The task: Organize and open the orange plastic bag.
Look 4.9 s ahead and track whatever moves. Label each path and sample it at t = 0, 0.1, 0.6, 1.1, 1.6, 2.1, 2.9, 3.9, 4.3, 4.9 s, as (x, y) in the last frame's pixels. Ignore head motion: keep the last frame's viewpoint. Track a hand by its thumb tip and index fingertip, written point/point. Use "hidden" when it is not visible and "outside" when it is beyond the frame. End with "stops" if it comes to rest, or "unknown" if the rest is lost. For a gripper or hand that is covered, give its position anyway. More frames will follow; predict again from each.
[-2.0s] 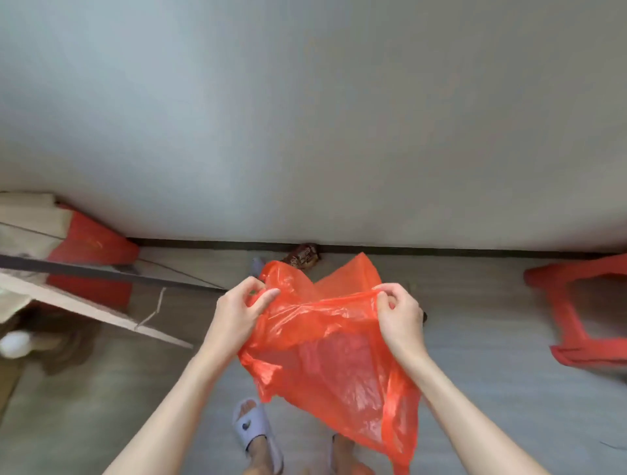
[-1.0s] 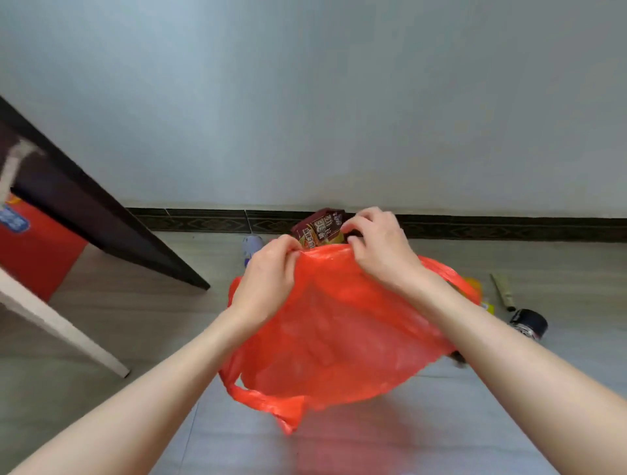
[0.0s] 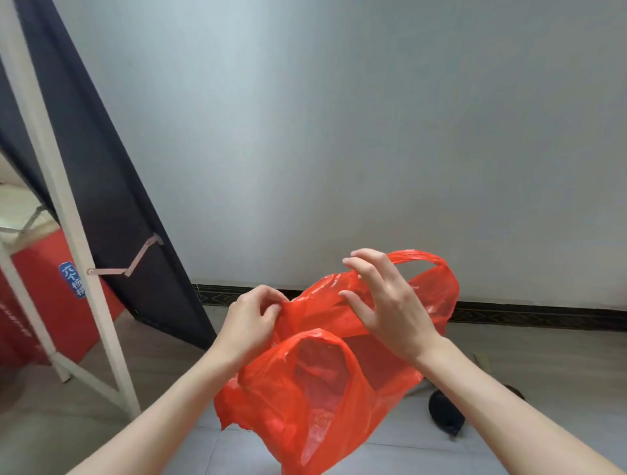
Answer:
orange plastic bag: (328, 362) (331, 371) (311, 380) (336, 394) (325, 402) (299, 363) (319, 409) (303, 377) (340, 388) (299, 381)
left hand: (275, 301)/(289, 301) (275, 308)/(294, 311) (273, 297)/(289, 302) (285, 311)/(297, 287) (314, 310)/(321, 304) (275, 276)/(283, 292) (330, 324)/(327, 284) (220, 289)/(222, 291) (303, 315)/(308, 308) (273, 279)/(279, 293)
right hand: (344, 287)/(347, 258) (344, 298)/(343, 265) (347, 319)/(338, 300) (349, 286)/(357, 305) (341, 291)/(332, 294) (336, 299)/(332, 279) (341, 272)/(344, 298) (370, 289)/(362, 299) (344, 286)/(353, 306) (347, 290)/(352, 267)

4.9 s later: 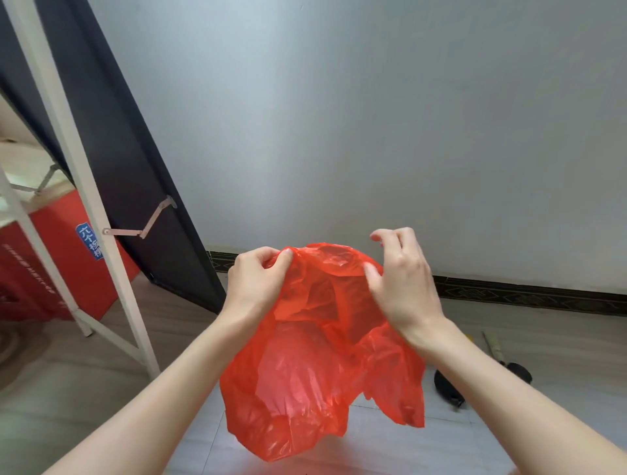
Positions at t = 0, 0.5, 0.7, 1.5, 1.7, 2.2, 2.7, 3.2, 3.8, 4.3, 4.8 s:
orange plastic bag: (313, 348) (320, 326) (309, 329) (346, 345) (337, 350) (314, 338) (309, 336) (324, 363) (300, 350) (299, 353) (266, 388)
left hand: (290, 246)/(296, 260) (311, 255)/(312, 274) (290, 244)/(287, 265) (316, 267)/(331, 263) (337, 266)/(328, 271) (293, 241)/(286, 260) (277, 211)/(281, 248) (349, 282)/(352, 250) (282, 229)/(285, 247) (237, 263)/(244, 261) (269, 297)/(272, 288)
right hand: (366, 260)/(373, 236) (343, 270)/(343, 255) (340, 257)/(349, 263) (369, 246)/(367, 238) (387, 250)/(388, 241) (376, 253)/(390, 259) (350, 272)/(369, 218) (360, 253)/(350, 260) (375, 262)/(360, 254) (381, 275)/(374, 274) (330, 316)/(325, 317)

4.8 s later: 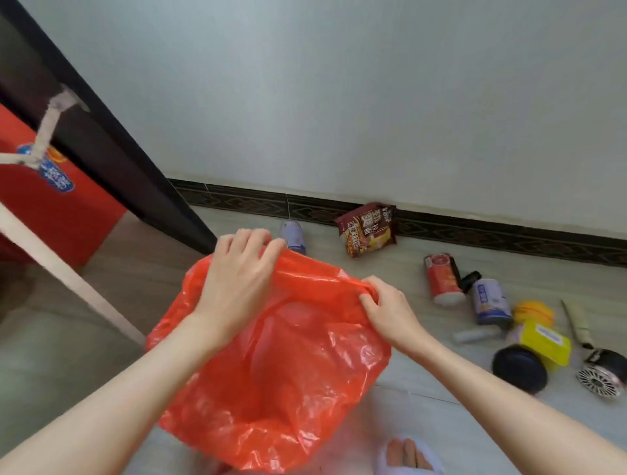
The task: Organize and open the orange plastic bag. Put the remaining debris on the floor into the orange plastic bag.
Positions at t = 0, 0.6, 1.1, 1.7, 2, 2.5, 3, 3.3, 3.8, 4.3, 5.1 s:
orange plastic bag: (274, 357) (273, 351) (299, 354) stops
lavender and blue drink can: (293, 237) (293, 237) (293, 237) (295, 234) (296, 235) (290, 209) (283, 325) (289, 337) (305, 348) (305, 348) hidden
maroon instant noodle packet: (367, 229) (367, 229) (367, 229) (357, 227) (358, 232) (361, 213) (332, 330) (331, 340) (332, 347) (332, 347) hidden
yellow and white box: (542, 344) (542, 344) (542, 344) (542, 344) (542, 344) (542, 344) (542, 344) (542, 344) (542, 344) (542, 344) (530, 334)
left hand: (268, 266)/(273, 251) (311, 397)/(315, 355) (313, 277)/(317, 270) (307, 243)/(285, 217) (304, 250)/(290, 218) (296, 230)/(289, 185) (294, 351)/(287, 294) (294, 357)/(293, 312) (318, 350)/(313, 318) (423, 323)/(448, 285) (464, 302)/(452, 258)
right hand: (360, 290)/(353, 291) (326, 288)/(333, 277) (362, 295)/(367, 277) (352, 229)/(343, 200) (350, 221)/(347, 214) (367, 195)/(371, 210) (336, 288)/(345, 308) (334, 306)/(339, 322) (395, 335)/(397, 319) (535, 352)/(553, 328) (522, 347)/(543, 331)

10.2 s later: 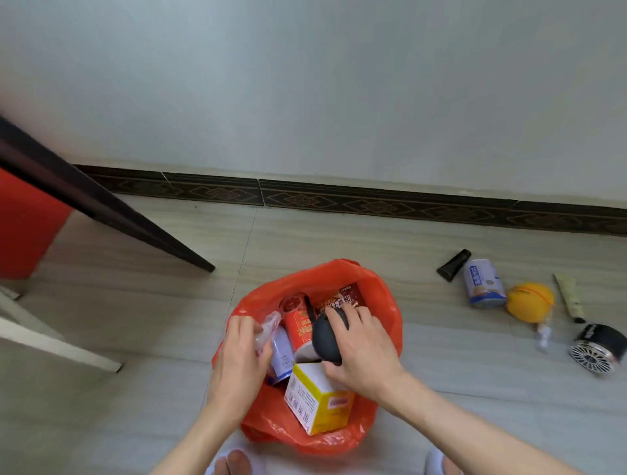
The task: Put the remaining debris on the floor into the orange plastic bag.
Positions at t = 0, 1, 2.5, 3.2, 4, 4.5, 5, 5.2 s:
round black case: (331, 336) (349, 356) stops
lavender and blue drink can: (484, 282) (484, 282) (357, 316) (283, 312) (290, 319) stops
black cylindrical device with silver grille: (598, 349) (598, 349) (416, 342) (320, 304) stops
yellow-orange egg-shaped jar: (530, 302) (530, 302) (530, 302) (530, 302) (530, 302) (527, 300) (517, 298) (508, 297)
left hand: (270, 339)/(258, 336) (474, 321)/(471, 279) (383, 350)/(360, 282) (294, 340)/(279, 306) (341, 332)/(336, 298) (444, 283)/(444, 257) (452, 270)/(447, 260) (449, 259)/(444, 257)
right hand: (327, 377)/(332, 320) (566, 343)/(574, 322) (412, 365)/(416, 306) (321, 317)/(312, 283) (409, 307)/(402, 291) (523, 312)/(548, 284) (510, 301)/(529, 274) (502, 301)/(522, 274)

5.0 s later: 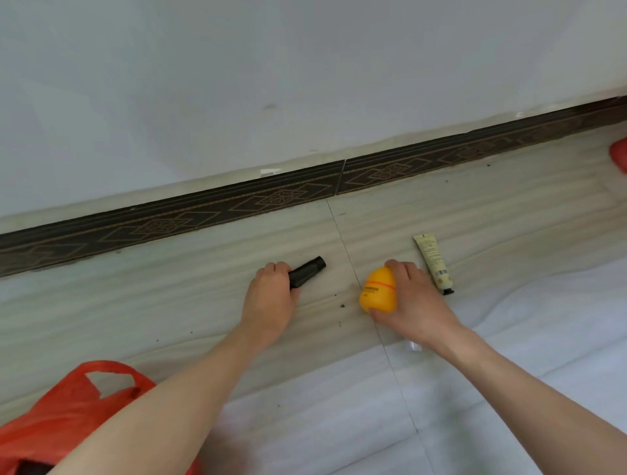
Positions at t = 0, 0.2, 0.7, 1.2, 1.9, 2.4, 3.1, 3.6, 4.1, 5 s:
orange plastic bag: (73, 421) (73, 421) (73, 421) (73, 421) (73, 421) (73, 421) (73, 421) (73, 421) (73, 421) outside
black squeeze tube: (305, 272) (295, 272) (62, 422) outside outside outside hidden hidden hidden hidden
yellow-orange egg-shaped jar: (380, 291) (367, 298) (209, 435) outside outside stops
small white spray bottle: (414, 345) (414, 345) (414, 345) (414, 345) (414, 345) (414, 345) (379, 329) outside outside outside
pale green cream tube: (434, 262) (434, 262) (434, 262) (434, 262) (434, 262) (434, 262) (410, 276) (207, 465) outside outside
left hand: (295, 282)/(288, 267) (280, 276)/(276, 271) (22, 443)/(35, 435) outside outside (320, 422)/(324, 347) (397, 362)/(390, 286) outside/(63, 472) outside outside
right hand: (368, 308)/(384, 257) (355, 317)/(374, 264) outside/(198, 385) outside outside/(188, 435) (447, 317)/(457, 294) (432, 301)/(430, 288) outside outside (100, 463)/(168, 381)

